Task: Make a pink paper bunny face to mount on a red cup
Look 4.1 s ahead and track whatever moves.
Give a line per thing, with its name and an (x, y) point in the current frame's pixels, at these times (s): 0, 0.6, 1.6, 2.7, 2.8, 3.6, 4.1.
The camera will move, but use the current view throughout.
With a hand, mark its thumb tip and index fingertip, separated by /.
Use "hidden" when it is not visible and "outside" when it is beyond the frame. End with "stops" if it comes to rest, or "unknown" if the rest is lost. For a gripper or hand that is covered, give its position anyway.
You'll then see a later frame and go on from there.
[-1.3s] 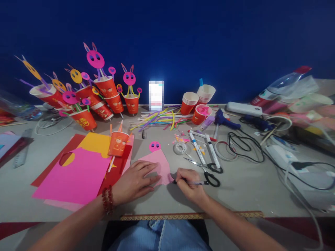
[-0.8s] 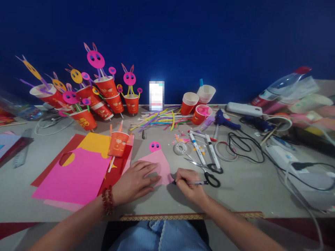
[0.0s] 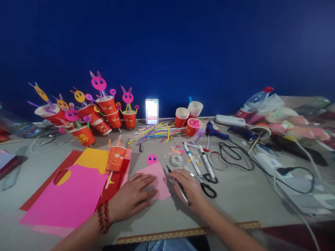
black pen: (178, 185) (166, 164) stops
white marker with blue band: (192, 160) hidden (171, 186) (177, 193) stops
left hand: (149, 201)/(159, 193) (146, 202)/(156, 196) (153, 194)/(154, 195) (149, 207)/(157, 200) stops
right hand: (175, 181)/(168, 177) (177, 155)/(171, 150) (165, 198)/(158, 190) (166, 194)/(169, 198) stops

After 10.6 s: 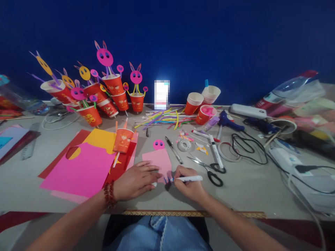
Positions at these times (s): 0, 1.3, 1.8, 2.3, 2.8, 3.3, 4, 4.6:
white marker with blue band: (187, 178) (191, 178) (180, 189) (176, 192) (184, 191) (187, 190) (184, 147) (176, 143)
white marker cap: (154, 184) (154, 182) (152, 185) (150, 190) hidden hidden hidden hidden
left hand: (155, 188)/(162, 182) (155, 185)/(162, 179) (155, 191)/(160, 185) (153, 197)/(152, 190) (162, 199)/(156, 189) (164, 199)/(158, 187) (146, 174)/(151, 164) (143, 170)/(151, 161)
right hand: (177, 180)/(179, 184) (177, 174)/(178, 177) (163, 186)/(164, 189) (157, 191)/(154, 196) (173, 178)/(172, 198) unknown

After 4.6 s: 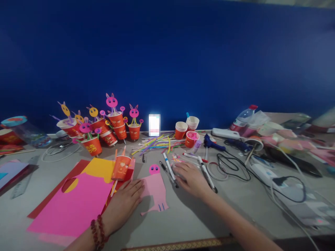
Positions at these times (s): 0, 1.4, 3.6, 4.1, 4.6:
right hand: (177, 176)/(172, 170) (189, 118)/(191, 117) (177, 171)/(177, 174) (175, 176)/(175, 177) (174, 193)/(173, 197)

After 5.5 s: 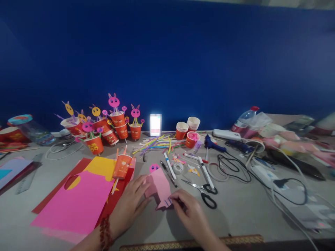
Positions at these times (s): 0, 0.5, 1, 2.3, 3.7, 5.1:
light pink paper sheet: (159, 186) (142, 193) (138, 183) hidden (139, 182) (140, 179)
black-handled scissors: (202, 190) (202, 190) (202, 190) (166, 210) (167, 212) (171, 214)
left hand: (147, 198)/(151, 187) (148, 197)/(150, 204) (149, 191)/(152, 205) unknown
right hand: (174, 199)/(169, 201) (166, 205)/(160, 203) (213, 199)/(208, 192) (168, 220)/(164, 221) (170, 219)/(167, 225) (173, 224)/(176, 226)

